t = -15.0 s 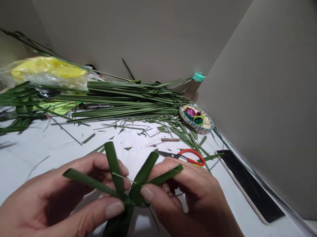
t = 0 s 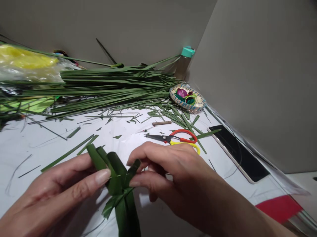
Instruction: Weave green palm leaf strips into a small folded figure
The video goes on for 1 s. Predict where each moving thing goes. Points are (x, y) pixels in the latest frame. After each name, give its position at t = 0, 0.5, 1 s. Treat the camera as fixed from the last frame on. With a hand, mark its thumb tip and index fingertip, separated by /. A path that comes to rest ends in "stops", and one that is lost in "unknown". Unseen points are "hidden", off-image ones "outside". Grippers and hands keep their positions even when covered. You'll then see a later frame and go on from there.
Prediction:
woven green palm leaf figure: (120, 191) (111, 191) (108, 190)
right hand: (135, 175)/(136, 180) (138, 175)/(129, 162) (131, 173)/(128, 160)

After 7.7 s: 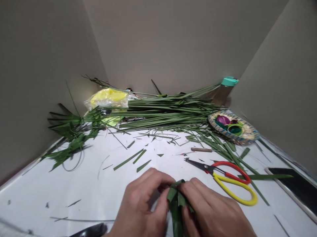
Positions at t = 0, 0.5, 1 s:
woven green palm leaf figure: (176, 203) (175, 203) (182, 209)
left hand: (175, 192)/(179, 193) (170, 180)/(167, 185) unknown

